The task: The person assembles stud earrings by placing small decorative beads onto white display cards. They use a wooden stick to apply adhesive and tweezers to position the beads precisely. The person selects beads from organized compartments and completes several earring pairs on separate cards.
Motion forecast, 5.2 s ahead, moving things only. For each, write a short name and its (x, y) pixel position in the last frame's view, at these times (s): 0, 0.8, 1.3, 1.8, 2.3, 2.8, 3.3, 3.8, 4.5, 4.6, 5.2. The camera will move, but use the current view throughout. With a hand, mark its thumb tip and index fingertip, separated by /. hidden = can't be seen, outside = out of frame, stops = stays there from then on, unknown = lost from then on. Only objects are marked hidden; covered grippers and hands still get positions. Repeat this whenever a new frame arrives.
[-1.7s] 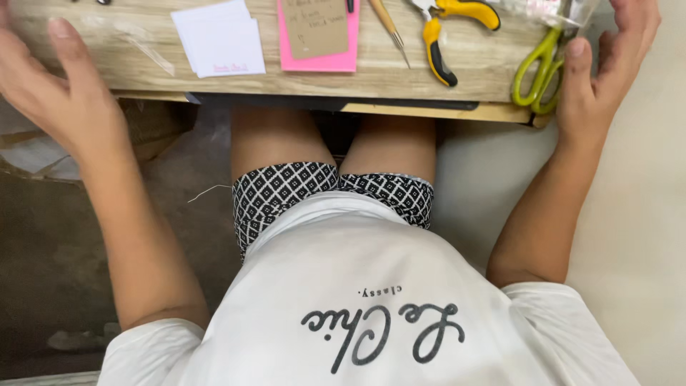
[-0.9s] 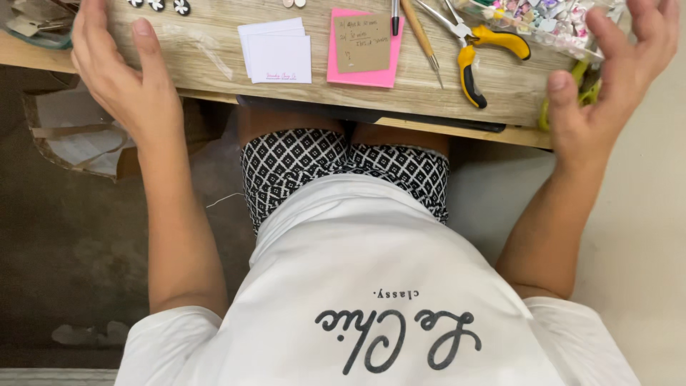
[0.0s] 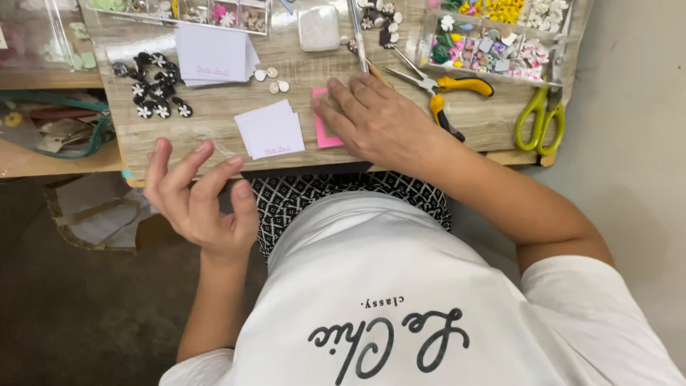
left hand: (239, 185)/(236, 162) (267, 67)/(273, 61) (185, 115)/(188, 106) (261, 122)/(263, 114) (221, 120)/(228, 113) (166, 170)/(173, 165) (132, 180)/(140, 174) (133, 184)/(135, 179) (237, 154)/(232, 151) (251, 155)/(241, 149) (326, 151)/(315, 127)
right hand: (340, 124)/(317, 100) outside outside (454, 34)/outside (391, 88)/(386, 51) (352, 111)/(340, 88) (354, 120)/(341, 97) (345, 171)/(332, 162) (348, 151)/(339, 140) (359, 153)/(349, 148) (379, 137)/(377, 124)

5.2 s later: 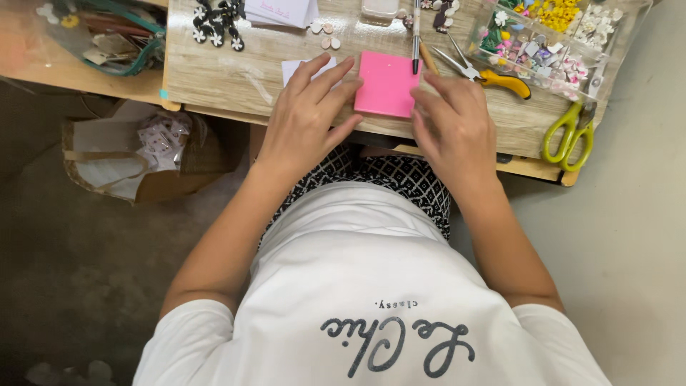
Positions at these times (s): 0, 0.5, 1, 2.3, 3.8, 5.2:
clear pen with black cap: (416, 27) (415, 28) (438, 40) outside hidden hidden
left hand: (359, 114)/(356, 85) (368, 119)/(368, 60) (383, 128)/(376, 56) outside (498, 31)/(509, 12) (395, 68)/(405, 63)
right hand: (416, 107)/(416, 92) (412, 72)/(418, 54) (461, 85)/(457, 86) outside (616, 60)/(651, 28) (497, 77)/(498, 63)

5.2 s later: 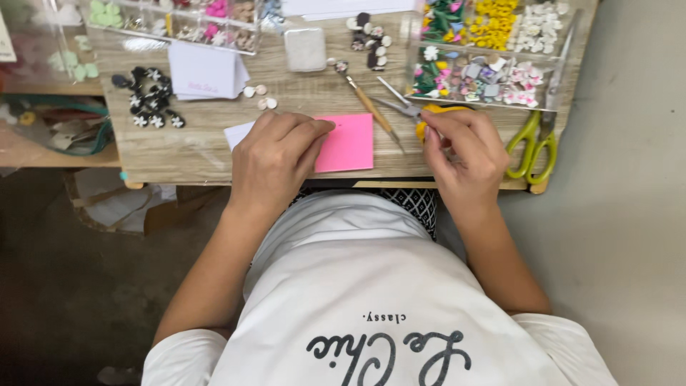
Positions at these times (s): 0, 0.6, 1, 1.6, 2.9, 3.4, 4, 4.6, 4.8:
wooden-handled needle tool: (371, 108) (369, 104) (406, 106) (437, 143) (465, 186) (423, 140) (365, 106) (360, 110) (360, 110)
white earring display card: hidden (264, 148) (264, 148) (261, 150) (332, 163) (320, 165) stops
left hand: (321, 132)/(329, 128) (238, 151)/(234, 134) (243, 176)/(219, 135) (243, 172)/(222, 136) (330, 174)/(333, 168) (324, 174)/(324, 165) (320, 166)/(324, 163) (322, 167)/(317, 164) (323, 164)/(316, 165)
right hand: (426, 124)/(422, 114) (387, 127)/(394, 125) (401, 129)/(409, 127) (404, 142)/(414, 145) (434, 174)/(426, 159) (393, 139)/(379, 139) (334, 115)/(337, 121) stops

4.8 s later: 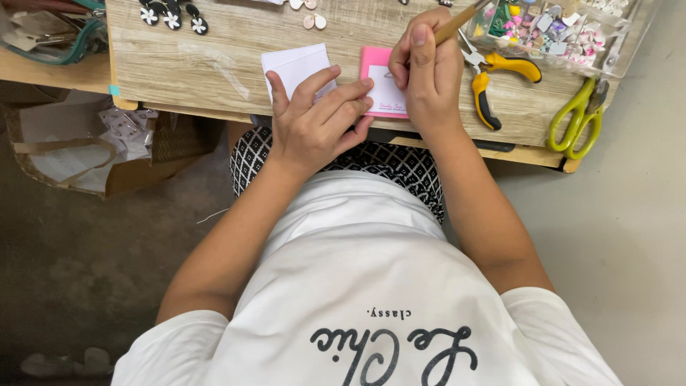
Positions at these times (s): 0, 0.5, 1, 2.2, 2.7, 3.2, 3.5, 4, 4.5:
wooden-handled needle tool: (450, 27) (435, 48) (452, 48) (440, 54) (437, 59) (519, 53) (491, 39) (499, 43) (492, 48)
left hand: (372, 105)/(363, 106) (371, 102)/(360, 108) (372, 103)/(358, 110) (374, 104)/(358, 110) (373, 104)/(357, 111) (374, 104)/(364, 107) (383, 111)/(366, 89) (379, 110)/(374, 95) (382, 110)/(369, 100)
right hand: (421, 27)/(408, 44) (410, 43)/(399, 60) (420, 46)/(410, 62) (412, 53)/(396, 68) (407, 59)/(397, 80) (487, 47)/(469, 60) (461, 31)/(443, 50) (469, 37)/(453, 51) (463, 42)/(448, 54)

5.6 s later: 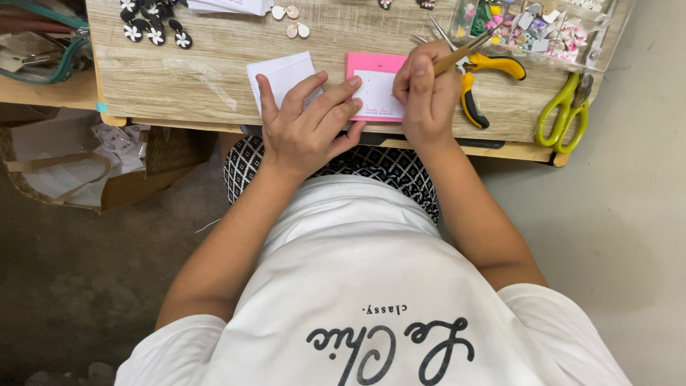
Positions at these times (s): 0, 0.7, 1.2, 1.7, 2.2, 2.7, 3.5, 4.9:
wooden-handled needle tool: (449, 61) (462, 74) (449, 88) (450, 76) (425, 69) (451, 66) stops
white earring display card: (379, 94) (379, 94) (379, 94) (379, 94) (383, 95) (385, 78) (440, 91) (463, 63)
left hand: (364, 111)/(354, 105) (366, 111)/(357, 102) (366, 110)/(356, 103) (369, 110)/(354, 107) (372, 115)/(363, 68) (377, 89)/(364, 56) (433, 68)/(420, 74) (454, 49)/(458, 41)
right hand: (422, 56)/(409, 74) (436, 71)/(421, 82) (426, 84)/(400, 107) (433, 76)/(436, 61) (422, 77)/(435, 56) (424, 81)/(424, 64) (447, 97)/(455, 86) (556, 32)/(549, 24)

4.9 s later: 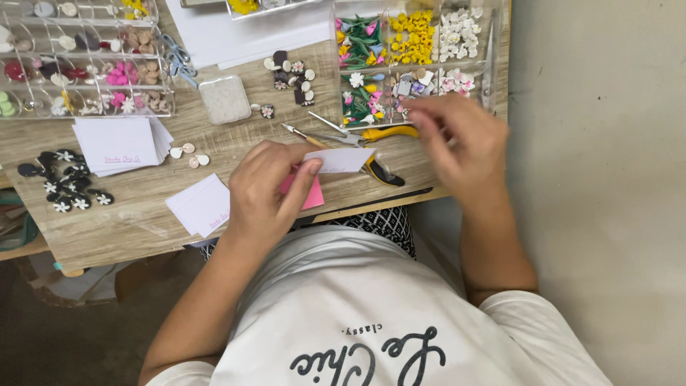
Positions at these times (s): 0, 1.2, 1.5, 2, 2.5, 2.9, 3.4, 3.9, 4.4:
white earring display card: (340, 161) (342, 133) (345, 136) (345, 139) stops
small gray earring piece: hidden (459, 71) (489, 65) hidden hidden hidden hidden hidden hidden
left hand: (320, 161)/(322, 153) (325, 127)/(324, 127) (328, 129)/(325, 129) (329, 134)/(326, 132) (328, 134)/(327, 132) (330, 135)/(329, 132) (331, 135)/(330, 134) (330, 139)/(329, 136) (334, 140)/(332, 136)
right hand: (413, 115)/(407, 107) (466, 70)/(458, 57) (493, 64)/(493, 38) (460, 84)/(456, 71) (424, 83)/(431, 71) (428, 78)/(418, 67) (414, 99)/(419, 83) (464, 73)/(453, 60) (445, 84)/(436, 77)

